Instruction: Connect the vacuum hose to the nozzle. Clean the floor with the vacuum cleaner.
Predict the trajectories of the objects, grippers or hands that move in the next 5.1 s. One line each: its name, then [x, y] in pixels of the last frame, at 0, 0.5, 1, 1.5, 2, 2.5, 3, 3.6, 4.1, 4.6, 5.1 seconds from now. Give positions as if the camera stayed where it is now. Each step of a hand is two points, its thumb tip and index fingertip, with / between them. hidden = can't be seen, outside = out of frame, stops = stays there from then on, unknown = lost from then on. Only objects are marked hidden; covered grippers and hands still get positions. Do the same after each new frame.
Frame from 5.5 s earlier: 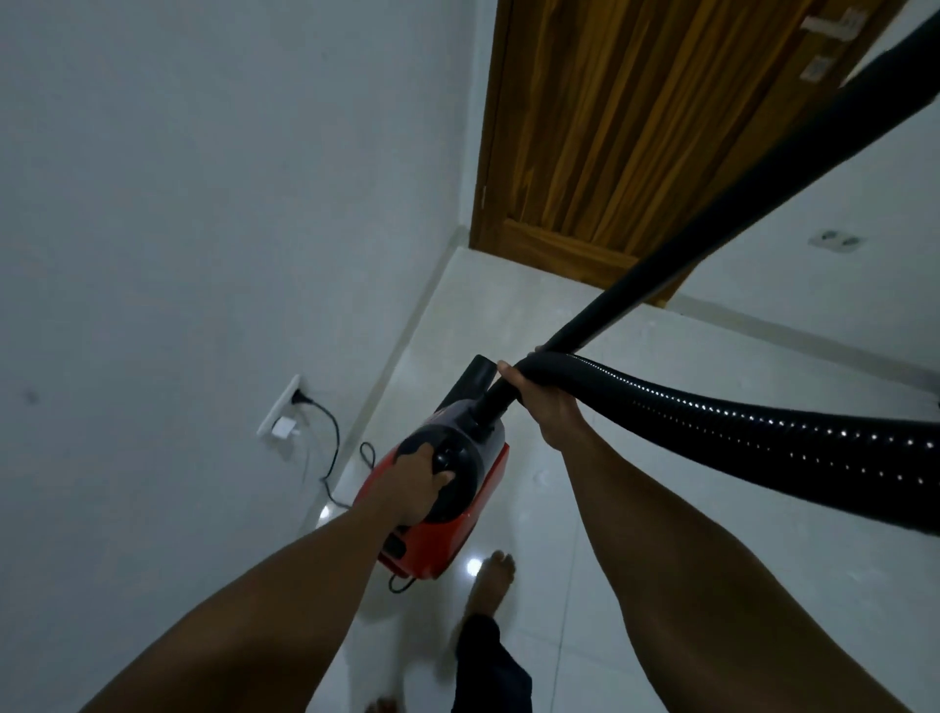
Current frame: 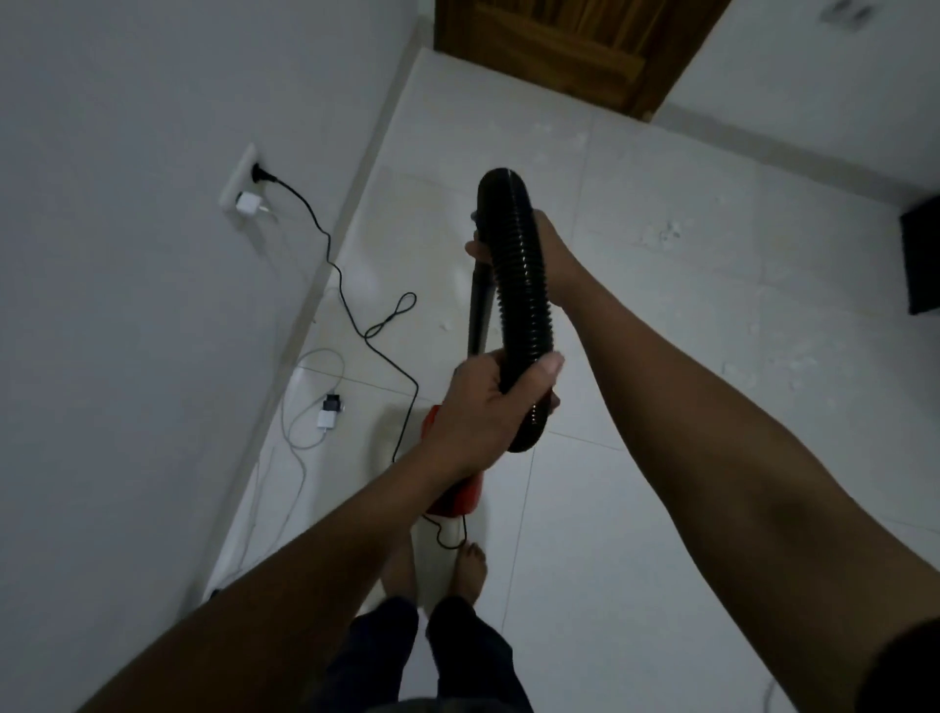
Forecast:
black vacuum wand with hose and floor nozzle: [482, 294] [503, 355] [539, 377] [533, 405] [497, 383] [493, 357] [523, 333] [558, 294] [555, 231] [532, 157] [517, 102]
left hand: [560, 354]/[557, 382] [505, 333]/[516, 307] [544, 397]/[559, 360] [519, 469]/[534, 435] [489, 495]/[478, 468] [490, 474]/[491, 443] [531, 444]/[517, 405] [589, 396]/[573, 381] [580, 306]/[568, 295] [551, 225]/[539, 214] [532, 168]/[520, 166]
right hand: [482, 251]/[487, 239] [527, 287]/[496, 302] [568, 331]/[547, 340] [543, 404]/[514, 399] [477, 438]/[479, 447] [488, 426]/[483, 417] [505, 401]/[505, 386] [552, 356]/[546, 349] [547, 288]/[544, 282] [527, 216]/[528, 216] [513, 166]/[515, 167]

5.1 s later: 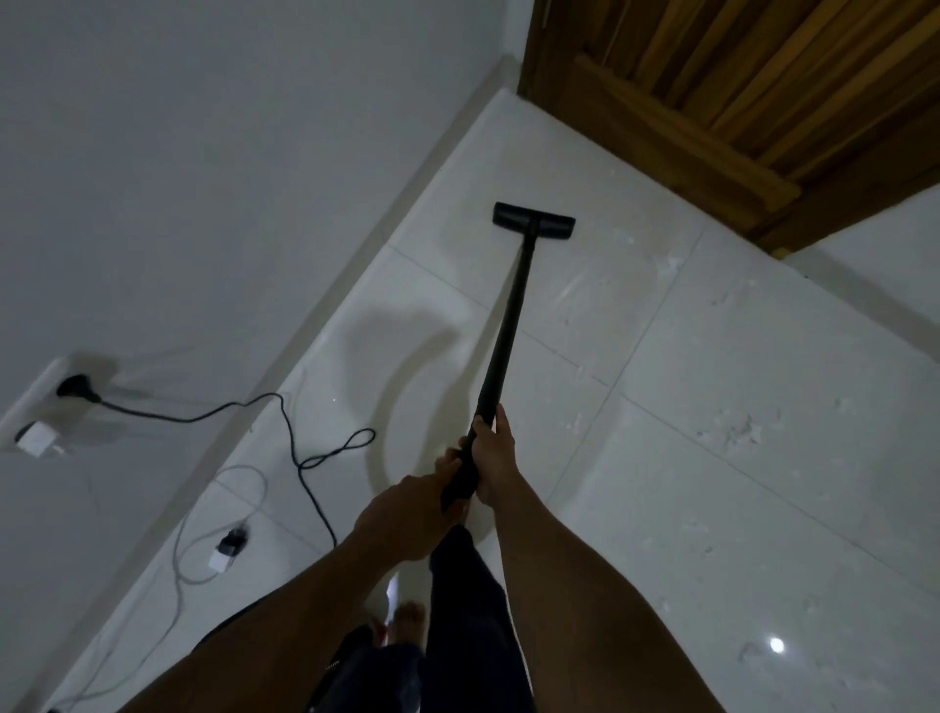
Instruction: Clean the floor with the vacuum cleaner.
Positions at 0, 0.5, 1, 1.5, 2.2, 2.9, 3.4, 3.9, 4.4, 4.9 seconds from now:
black vacuum wand with hose and floor nozzle: [508, 331] [542, 219] [542, 189] [510, 222] [476, 492] outside outside outside outside outside
left hand: [464, 491]/[464, 456] [513, 354]/[512, 335] [516, 318]/[513, 294] [475, 383]/[478, 347] outside/[404, 679] outside outside outside outside outside
right hand: [472, 422]/[488, 405] [515, 308]/[529, 301] [511, 270]/[531, 267] [474, 330]/[501, 316] [422, 586]/[467, 548] outside outside outside outside outside

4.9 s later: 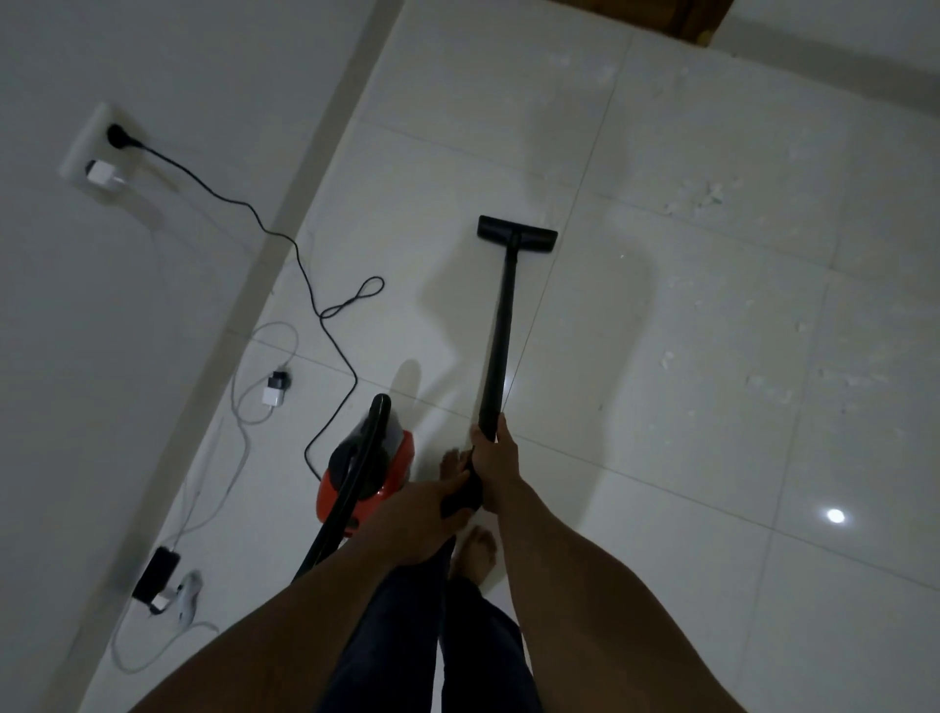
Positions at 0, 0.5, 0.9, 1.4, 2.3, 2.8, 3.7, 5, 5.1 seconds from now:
black vacuum wand with hose and floor nozzle: [501, 335] [519, 208] [518, 101] outside outside outside [559, 283] [470, 572] [484, 550]
left hand: [474, 501]/[479, 490] [519, 338]/[512, 329] [509, 205]/[512, 207] [532, 82]/[532, 90] [530, 12]/[530, 15] [512, 99]/[518, 84] [511, 492]/[522, 441] outside outside/[433, 711]
right hand: [474, 432]/[494, 414] [502, 304]/[513, 290] [499, 189]/[508, 190] [526, 87]/[535, 90] [520, 34]/[538, 39] [511, 84]/[533, 82] [517, 392]/[548, 369] [427, 652]/[464, 621] [443, 633]/[478, 604]

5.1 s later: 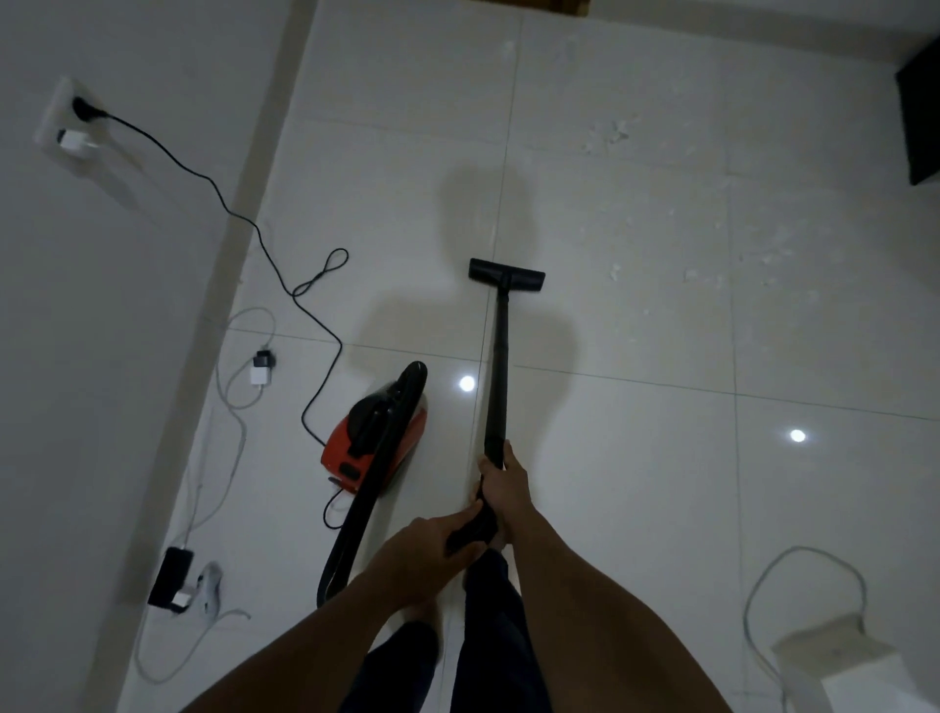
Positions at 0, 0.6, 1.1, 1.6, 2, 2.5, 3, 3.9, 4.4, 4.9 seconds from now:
black vacuum wand with hose and floor nozzle: [499, 370] [545, 239] [528, 110] [523, 6] outside outside outside [560, 57] [584, 227] [564, 405]
left hand: [483, 538]/[487, 499] [557, 359]/[553, 355] [537, 193]/[534, 200] [532, 68]/[531, 78] outside/[544, 9] outside outside [544, 174]/[547, 164] [574, 389]/[579, 356] [529, 600]/[535, 544]
right hand: [479, 459]/[503, 440] [531, 326]/[539, 313] [516, 194]/[525, 191] [512, 83]/[518, 86] [526, 28]/[535, 30] [495, 1]/[506, 3] [485, 3]/[497, 4] [535, 156]/[554, 149] [559, 328]/[577, 310] [527, 494]/[544, 473]

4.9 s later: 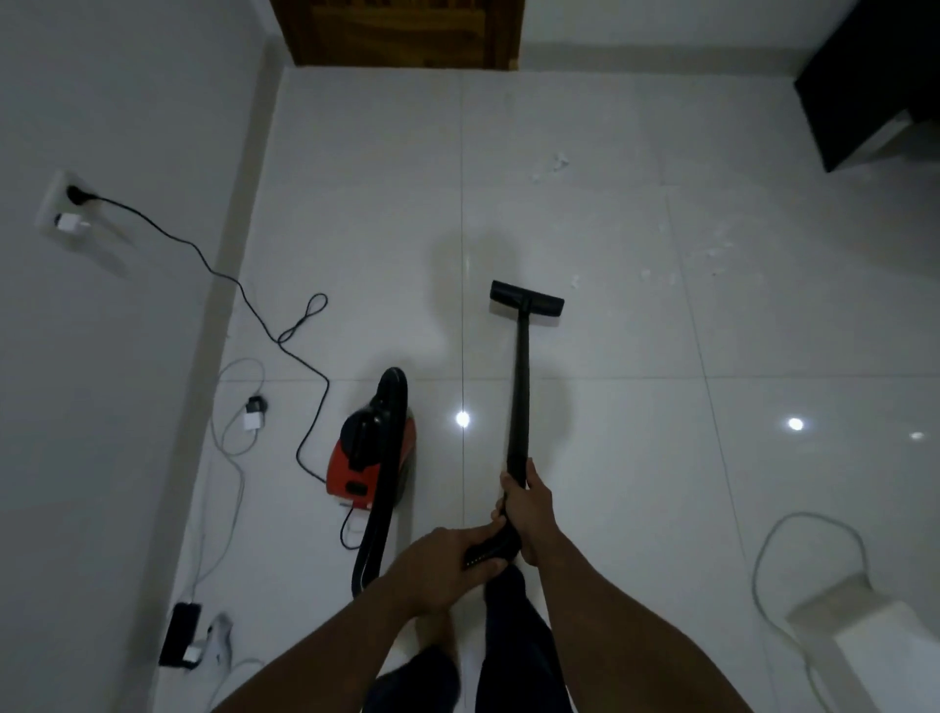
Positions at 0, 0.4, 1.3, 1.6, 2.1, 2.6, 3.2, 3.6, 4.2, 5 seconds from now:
black vacuum wand with hose and floor nozzle: [521, 390] [520, 469] [608, 330] [594, 279] [561, 175] [539, 93] [518, 26] [502, 4] [464, 7] [476, 17]
left hand: [505, 559]/[508, 514] [493, 653]/[499, 596] [626, 459]/[620, 432] [630, 391]/[621, 376] [592, 242]/[585, 250] [563, 144]/[561, 155] [539, 67]/[534, 77] [517, 42]/[512, 40] [501, 33]/[499, 48] [489, 53]/[488, 53]
right hand: [503, 478]/[518, 459] [499, 551]/[502, 534] [595, 410]/[599, 400] [595, 356]/[600, 346] [562, 245]/[565, 243] [540, 155]/[543, 152] [523, 84]/[530, 85] [504, 64]/[511, 65] [479, 63]/[483, 63] [475, 79]/[482, 84]

